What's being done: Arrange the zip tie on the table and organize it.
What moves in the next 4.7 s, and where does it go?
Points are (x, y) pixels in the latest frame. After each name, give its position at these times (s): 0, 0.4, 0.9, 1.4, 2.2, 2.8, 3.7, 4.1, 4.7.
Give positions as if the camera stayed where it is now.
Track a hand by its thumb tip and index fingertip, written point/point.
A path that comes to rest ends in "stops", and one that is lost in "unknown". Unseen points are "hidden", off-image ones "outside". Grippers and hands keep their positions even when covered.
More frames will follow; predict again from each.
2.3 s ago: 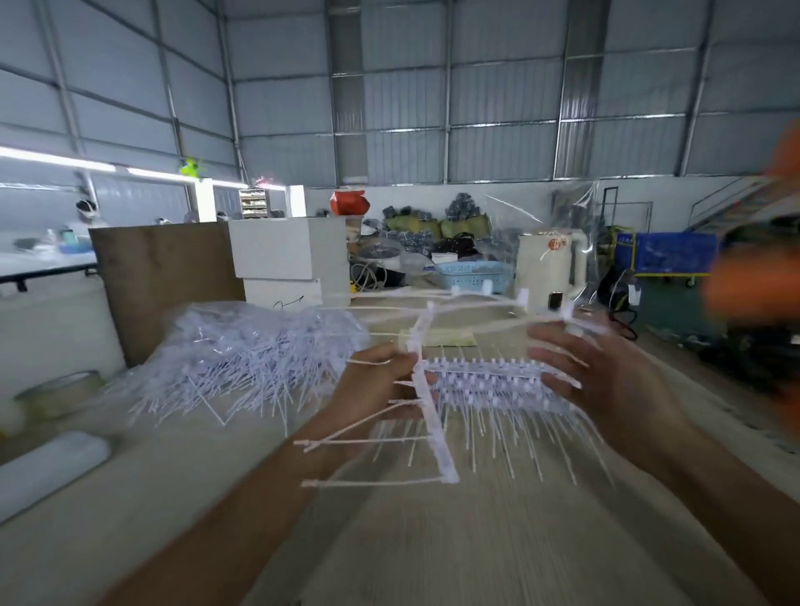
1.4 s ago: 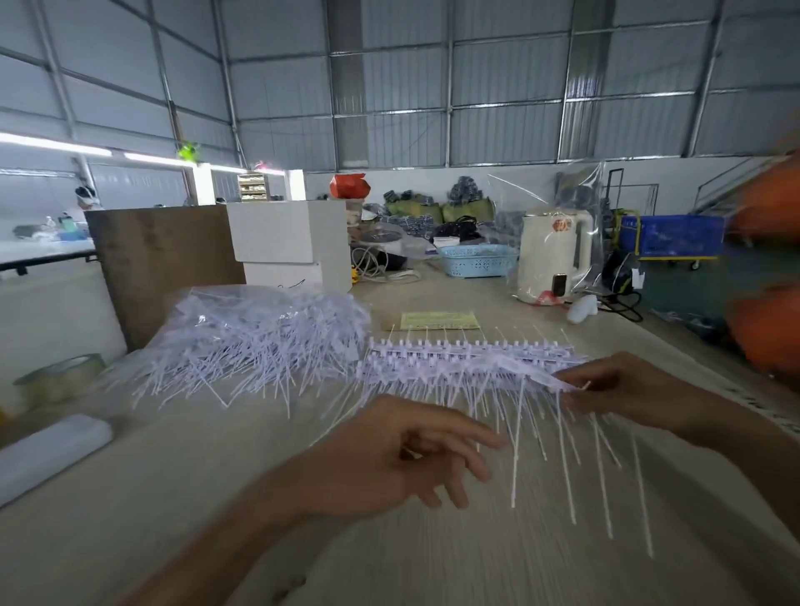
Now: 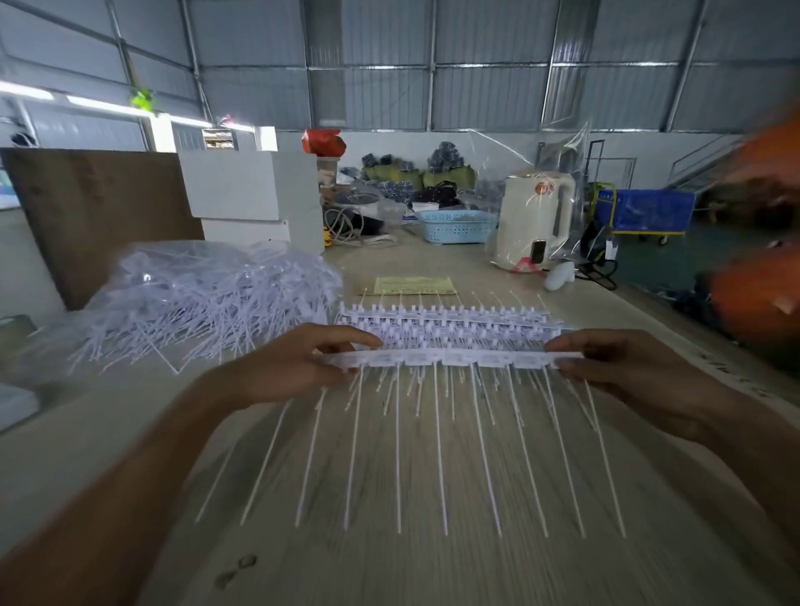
strip of joined white zip ties: (438, 362) (391, 409) (382, 389) (384, 392) (377, 409) (375, 405) (375, 408) (378, 399) (376, 401)
bunch of loose white zip ties: hidden hidden hidden hidden hidden (535, 365) (570, 423) (561, 416) hidden
left hand: (349, 376)/(385, 344) (491, 360)/(491, 360) (496, 368)/(504, 345) (488, 377)/(498, 376) (495, 378)/(501, 371) (503, 389)/(508, 367) (509, 388)/(504, 372) (490, 383)/(492, 368) (485, 365)/(481, 387)
right hand: (564, 371)/(548, 352) (526, 379)/(515, 371) (519, 363)/(517, 380) (524, 364)/(535, 384) (523, 360)/(528, 352) (537, 360)/(511, 360) (500, 362)/(521, 409) (517, 355)/(519, 390) (508, 372)/(528, 378)

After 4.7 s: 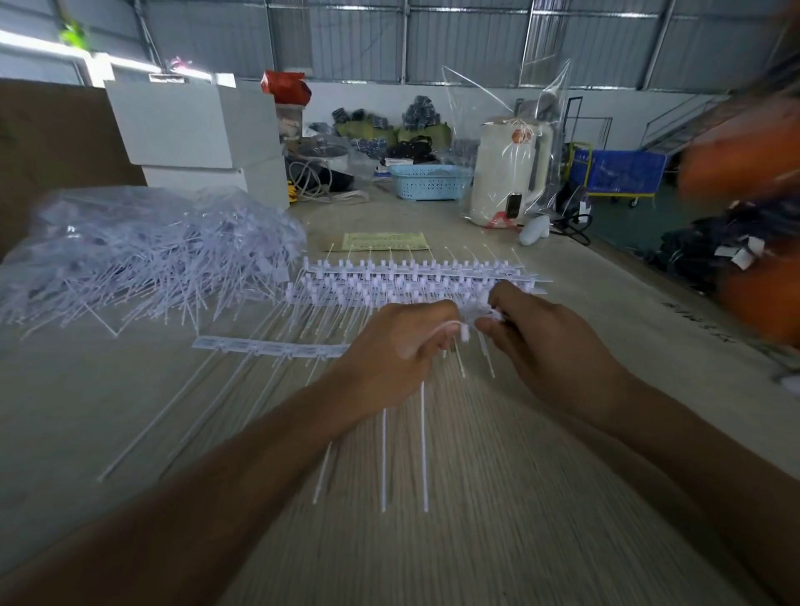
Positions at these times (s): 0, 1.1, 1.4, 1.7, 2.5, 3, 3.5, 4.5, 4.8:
strip of joined white zip ties: (338, 355) (341, 343) (345, 341) (346, 342) (340, 354) (347, 359) (346, 360) (356, 351) (407, 349)
bunch of loose white zip ties: hidden (521, 300) (513, 299) (508, 306) (509, 316) (569, 287) (533, 294) (515, 304) (518, 297)
left hand: (454, 313)/(451, 337) (457, 330)/(468, 312) (468, 321)/(472, 298) (466, 336)/(471, 317) (452, 333)/(446, 341) (461, 335)/(470, 315) (450, 339)/(470, 316) (463, 329)/(472, 312) (454, 339)/(461, 320)
right hand: (479, 321)/(499, 325) (497, 304)/(491, 329) (484, 289)/(483, 332) (473, 306)/(487, 343) (477, 318)/(497, 338) (546, 267)/(542, 292) (496, 295)/(501, 319) (473, 310)/(485, 351) (484, 302)/(493, 342)

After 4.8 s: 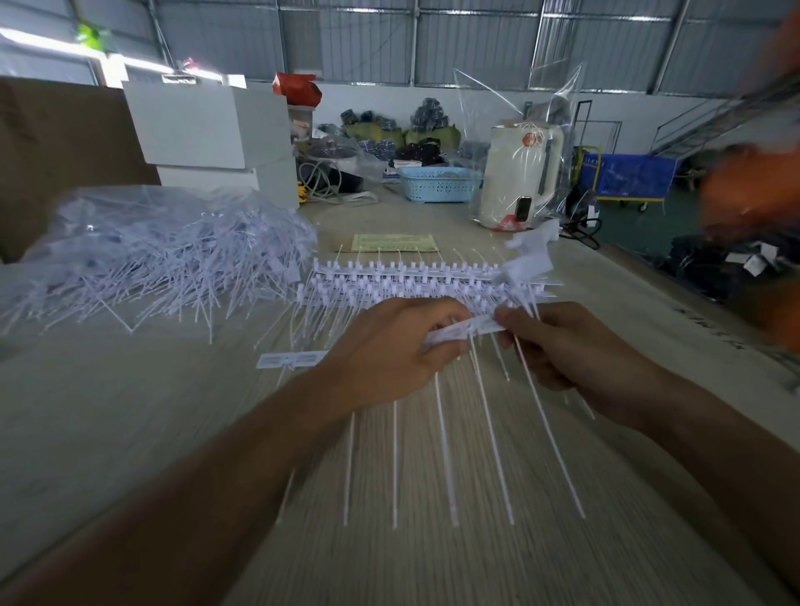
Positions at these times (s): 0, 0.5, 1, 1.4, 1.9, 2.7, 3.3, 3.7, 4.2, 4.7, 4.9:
strip of joined white zip ties: (419, 350) (397, 356) (411, 360) (409, 350) (431, 340) (423, 343) (428, 350) (429, 339) stops
bunch of loose white zip ties: (531, 300) (533, 300) (605, 265) (534, 297) (533, 302) (528, 312) (566, 284) (544, 292) (521, 316) (525, 305) (525, 306)
left hand: (466, 341)/(473, 322) (464, 324)/(464, 330) (476, 351)/(482, 335) (459, 327)/(480, 306) (455, 340)/(471, 320) (456, 327)/(463, 317) (467, 359)/(476, 336) (440, 329)/(474, 307) (461, 336)/(463, 299) (453, 330)/(454, 332) (439, 320)/(450, 332)
right hand: (497, 304)/(505, 345) (495, 306)/(517, 348) (573, 261)/(574, 305) (495, 305)/(495, 334) (492, 308)/(499, 339) (485, 317)/(496, 349) (541, 285)/(550, 307) (519, 292)/(522, 312) (480, 319)/(496, 354) (490, 312)/(504, 351) (491, 312)/(505, 348)

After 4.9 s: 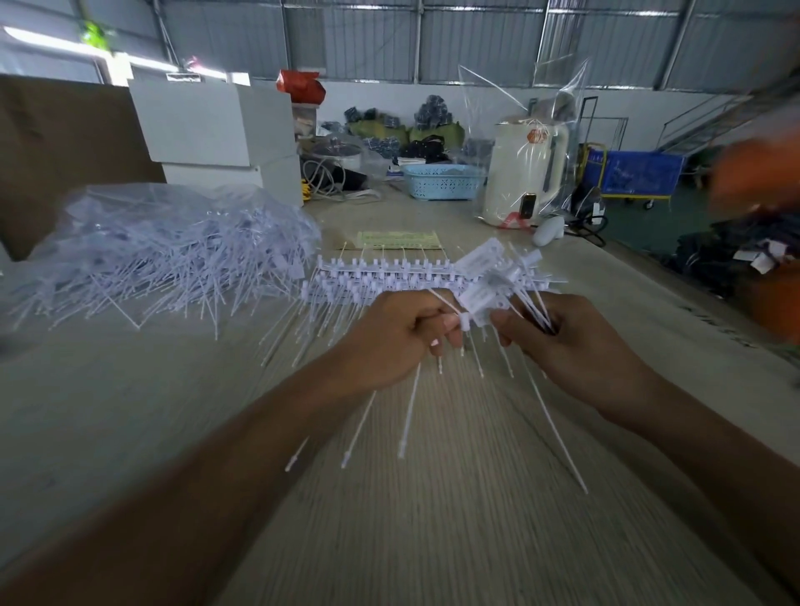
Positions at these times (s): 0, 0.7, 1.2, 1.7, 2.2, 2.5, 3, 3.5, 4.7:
strip of joined white zip ties: (431, 335) (433, 327) (438, 338) (446, 331) (445, 327) (451, 328) (459, 326) (459, 322) (452, 333)
bunch of loose white zip ties: (531, 302) (535, 291) (557, 280) (586, 277) (553, 286) (534, 299) (540, 295) (537, 297) (598, 275)
left hand: (444, 317)/(455, 328) (469, 329)/(477, 312) (474, 350)/(482, 330) (466, 331)/(485, 309) (468, 328)/(485, 309) (478, 330)/(472, 310) (458, 313)/(460, 316) (454, 311)/(465, 315) (468, 334)/(484, 311)
right hand: (497, 308)/(511, 345) (512, 292)/(521, 329) (533, 274)/(537, 309) (541, 267)/(525, 297) (519, 284)/(497, 317) (489, 301)/(493, 349) (493, 306)/(521, 346) (494, 298)/(524, 343) (560, 257)/(554, 287)

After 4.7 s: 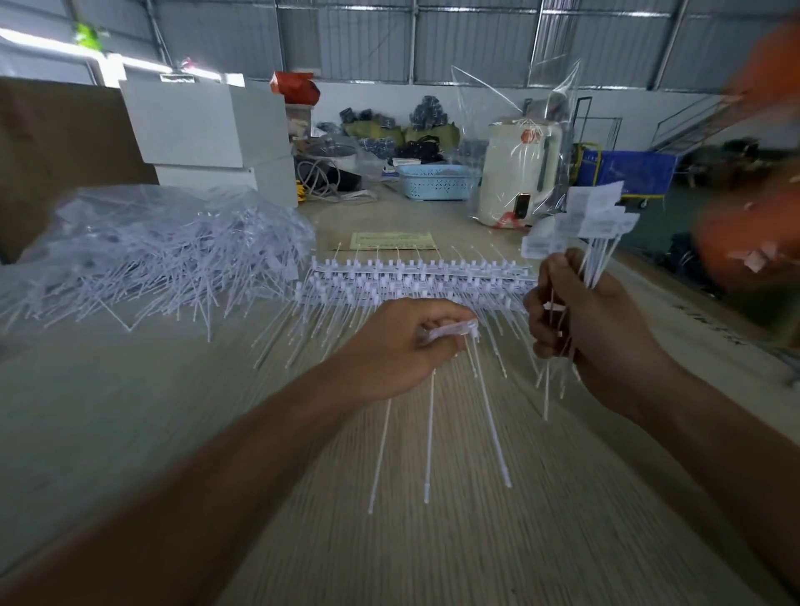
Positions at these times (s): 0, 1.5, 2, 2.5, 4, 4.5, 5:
strip of joined white zip ties: (444, 334) (449, 331) (457, 336) (468, 334) (460, 345) (458, 343) (463, 332)
bunch of loose white zip ties: (588, 275) hidden (522, 320) (540, 308) (613, 275) (602, 273) (567, 290)
left hand: (460, 334)/(476, 312) (465, 331)/(479, 306) (483, 341)/(468, 307) (468, 344)/(478, 303) (476, 348)/(487, 331) (473, 347)/(484, 326) (482, 330)/(492, 311)

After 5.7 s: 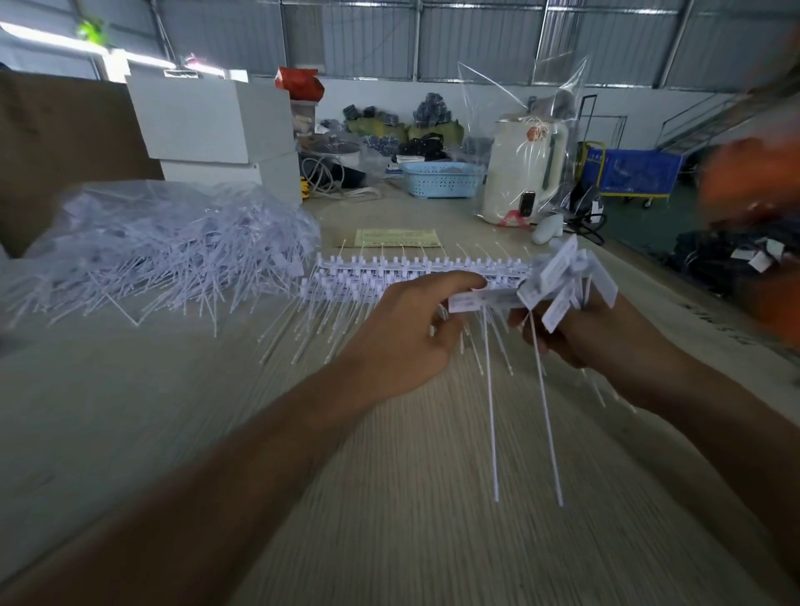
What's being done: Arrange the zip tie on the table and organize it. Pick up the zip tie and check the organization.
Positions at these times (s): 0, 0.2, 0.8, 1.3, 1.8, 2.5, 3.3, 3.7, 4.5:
bunch of loose white zip ties: (566, 294) (559, 298) (557, 298) (636, 272) (558, 300) (551, 302) (563, 300) (560, 283) (200, 255)
left hand: (461, 314)/(484, 283) (466, 312)/(471, 307) (463, 301)/(472, 324) (484, 318)/(489, 327) (476, 297)/(493, 264) (481, 275)/(483, 245) (559, 367)/(543, 316) (540, 339)/(554, 362) (192, 281)/(177, 325)
right hand: (516, 298)/(520, 325) (522, 306)/(512, 317) (526, 309)/(508, 314) (593, 246)/(586, 279) (521, 283)/(497, 307) (489, 298)/(481, 292) (520, 260)/(495, 281) (520, 248)/(489, 285) (291, 294)/(297, 308)

